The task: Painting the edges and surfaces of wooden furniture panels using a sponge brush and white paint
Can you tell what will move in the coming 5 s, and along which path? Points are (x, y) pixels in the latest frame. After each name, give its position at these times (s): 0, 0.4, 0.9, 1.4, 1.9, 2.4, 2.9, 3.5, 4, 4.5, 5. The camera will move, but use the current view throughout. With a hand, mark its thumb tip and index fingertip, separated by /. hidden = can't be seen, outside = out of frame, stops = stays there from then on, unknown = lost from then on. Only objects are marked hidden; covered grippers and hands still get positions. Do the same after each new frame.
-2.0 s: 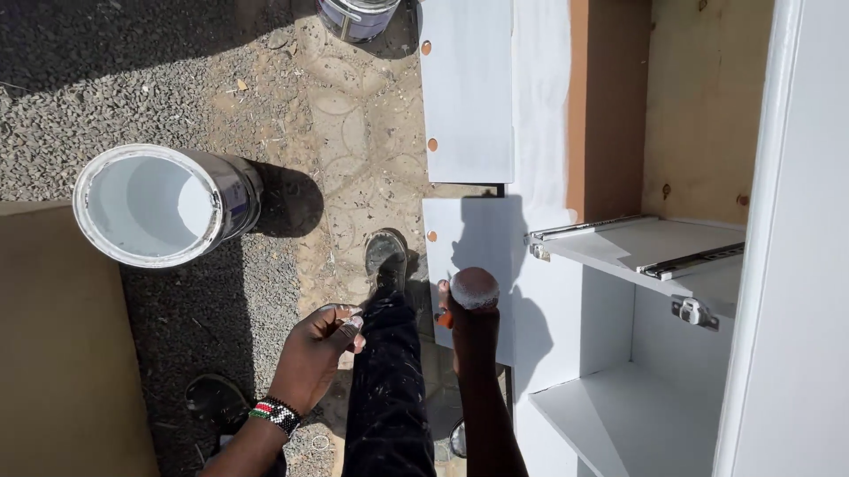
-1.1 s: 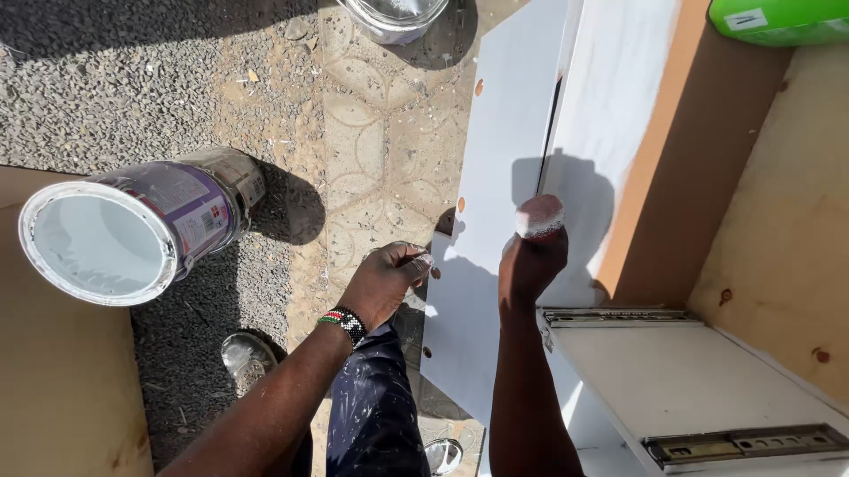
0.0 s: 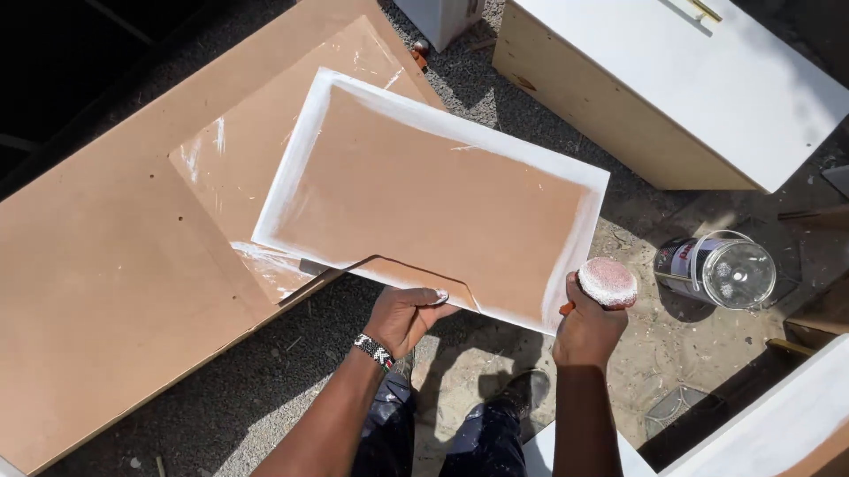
orange sponge pad with white paint: (605, 285) (539, 240) (524, 287) (524, 259) (527, 260) (517, 265) (537, 265) (494, 206) (490, 286) (486, 265) (515, 117)
notched brown panel with white edges: (435, 199) (356, 157) (400, 179) (400, 179) (400, 179) (400, 179) (400, 179) (374, 158) stops
left hand: (434, 304)/(434, 279) (389, 265)/(397, 261) (478, 309)/(475, 306) (493, 275)/(479, 274) (485, 282)/(478, 283) (493, 287)/(493, 292) (506, 308)/(511, 314) (446, 129)/(404, 94) (437, 130)/(398, 98) stops
right hand: (566, 282)/(587, 280) (508, 243)/(529, 232) (531, 275)/(531, 287) (525, 256)/(528, 254) (532, 257)/(533, 261) (520, 272)/(519, 269) (545, 258)/(532, 261) (500, 209)/(497, 203) (497, 295)/(495, 286) (491, 268)/(492, 265) (519, 114)/(520, 114)

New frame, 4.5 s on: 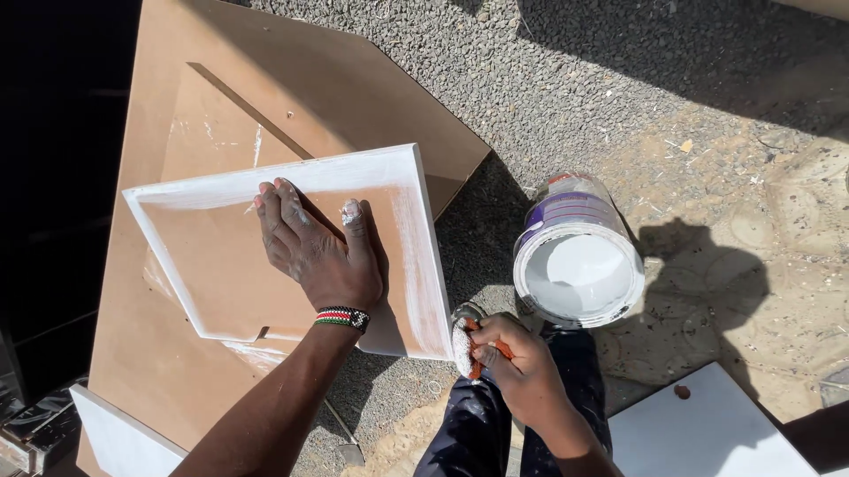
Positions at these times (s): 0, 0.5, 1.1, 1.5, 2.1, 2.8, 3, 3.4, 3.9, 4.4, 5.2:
orange sponge pad with white paint: (468, 347) (434, 161) (430, 137) (432, 372) (465, 325) (482, 269) (506, 258) (466, 222) (473, 382) (516, 343) (454, 438)
notched brown panel with white edges: (295, 258) (293, 254) (288, 255) (278, 259) (282, 260) (288, 278) (297, 281) (302, 274) (305, 271) (293, 280) (292, 281)
left hand: (351, 207)/(278, 184) (351, 205)/(278, 183) (348, 205)/(279, 183) (347, 205)/(281, 183) (346, 205)/(278, 184) (356, 223)/(285, 201) (372, 238)/(302, 210) (374, 235)/(301, 209) (369, 233)/(299, 206) (374, 232)/(303, 209) (346, 276)/(294, 237)
right hand: (477, 349)/(476, 346) (438, 156)/(444, 150) (440, 133)/(438, 123) (449, 395)/(432, 382) (473, 317)/(478, 312) (493, 271)/(482, 277) (516, 267)/(515, 246) (450, 196)/(433, 202) (467, 361)/(456, 368) (529, 315)/(502, 308) (477, 422)/(461, 428)

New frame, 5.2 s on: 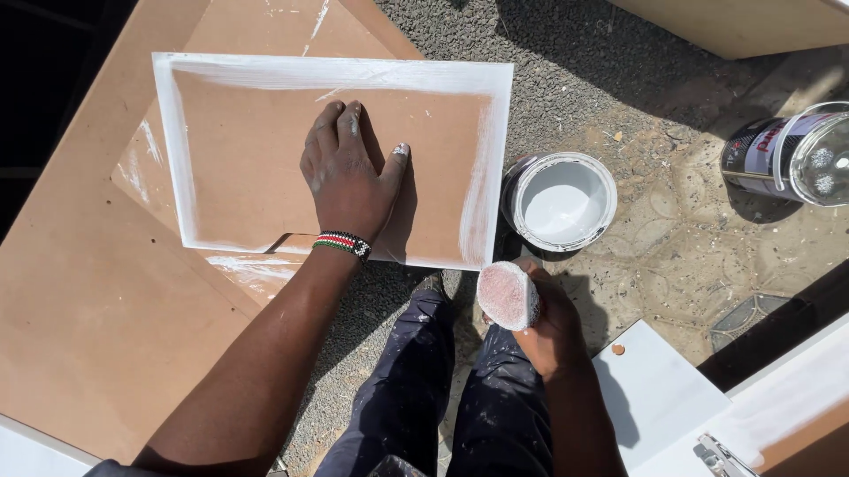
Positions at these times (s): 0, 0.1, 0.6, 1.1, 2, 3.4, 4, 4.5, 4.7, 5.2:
orange sponge pad with white paint: (507, 295) (519, 276) (493, 111) (446, 36) (567, 213) (549, 201) (500, 282) (476, 160) (451, 309) (449, 282)
notched brown panel with white edges: (334, 162) (332, 162) (320, 162) (329, 160) (390, 125) (390, 125) (390, 125) (382, 95) (378, 82) (374, 79)
left hand: (401, 149)/(354, 105) (404, 160)/(335, 122) (374, 216)/(333, 219) (340, 204)/(339, 224) (550, 294)/(557, 273) (519, 226)/(509, 208) (436, 136)/(434, 118) (431, 64)/(388, 17) (423, 64)/(385, 17) (420, 60)/(380, 20)
right hand: (530, 275)/(514, 284) (539, 272)/(522, 254) (483, 145)/(514, 84) (433, 80)/(448, 44) (563, 209)/(576, 202) (555, 201)/(549, 206) (521, 278)/(502, 260) (482, 163)/(486, 157) (476, 309)/(449, 316) (460, 286)/(457, 280)

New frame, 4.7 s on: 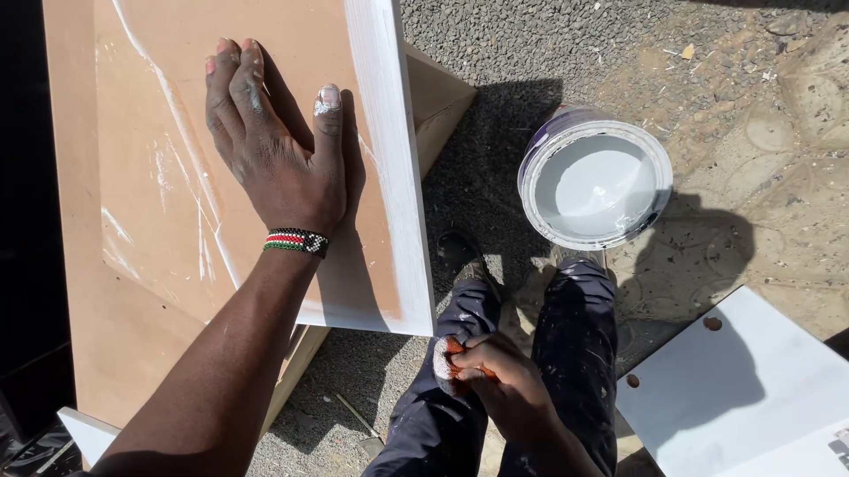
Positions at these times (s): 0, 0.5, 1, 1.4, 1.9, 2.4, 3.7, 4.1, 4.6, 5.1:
orange sponge pad with white paint: (450, 364) (447, 328) outside (453, 226) (458, 183) outside (444, 157) (447, 396) (474, 360) (459, 281)
notched brown panel with white edges: (285, 126) (280, 123) (284, 101) (282, 106) (294, 101) (308, 84) (306, 131) (300, 128) (301, 125) (296, 119)
left hand: (325, 93)/(255, 45) (316, 91)/(254, 49) (353, 101)/(260, 43) (356, 82)/(271, 55) (380, 87)/(277, 51) (339, 75)/(286, 51) (328, 75)/(280, 74) (315, 76)/(264, 63) (316, 70)/(258, 52) (323, 71)/(269, 46)
right hand: (474, 371)/(454, 364) (461, 329)/(455, 324) outside (459, 226)/(463, 223) (467, 173)/(477, 171) outside (453, 151)/(461, 140) (452, 396)/(455, 394) (481, 349)/(466, 341) (444, 260)/(426, 264)

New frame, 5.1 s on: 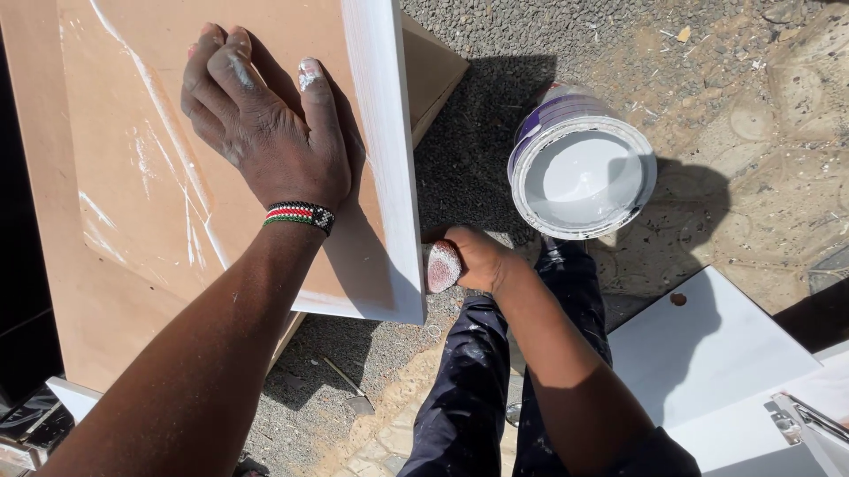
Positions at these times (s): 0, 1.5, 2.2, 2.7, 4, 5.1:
orange sponge pad with white paint: (442, 266) (448, 160) outside outside (445, 226) (433, 89)
notched brown panel with white edges: (279, 113) (260, 59) (259, 77) (262, 68) (260, 73) (266, 77)
left hand: (307, 68)/(248, 38) (314, 75)/(244, 41) (323, 83)/(247, 47) (323, 78)/(250, 45) (308, 76)/(248, 45) (339, 68)/(251, 34)
right hand: (428, 245)/(410, 249) (448, 143)/(466, 141) outside outside (445, 219)/(427, 220) (437, 77)/(453, 64)

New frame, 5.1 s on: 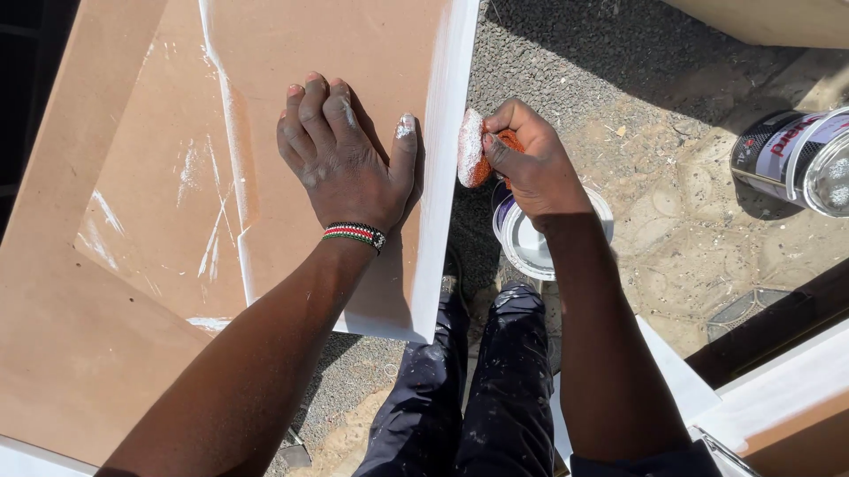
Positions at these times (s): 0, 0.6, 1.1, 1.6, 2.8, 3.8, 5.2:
orange sponge pad with white paint: (476, 148) (491, 284) (508, 250) outside (633, 179) (622, 186) (612, 187)
notched brown panel with white edges: (345, 119) (342, 131) (352, 145) (347, 144) (298, 181) stops
left hand: (408, 122)/(340, 84) (386, 118)/(338, 91) (382, 86)/(270, 78) (385, 55)/(251, 61) (472, 161)/(473, 157) (463, 146)/(461, 146) (474, 159)/(453, 162)
right hand: (483, 141)/(493, 133) (505, 277)/(500, 272) (523, 245)/(521, 232) outside (631, 187)/(626, 164) (621, 194)/(611, 173) (616, 201)/(607, 180)

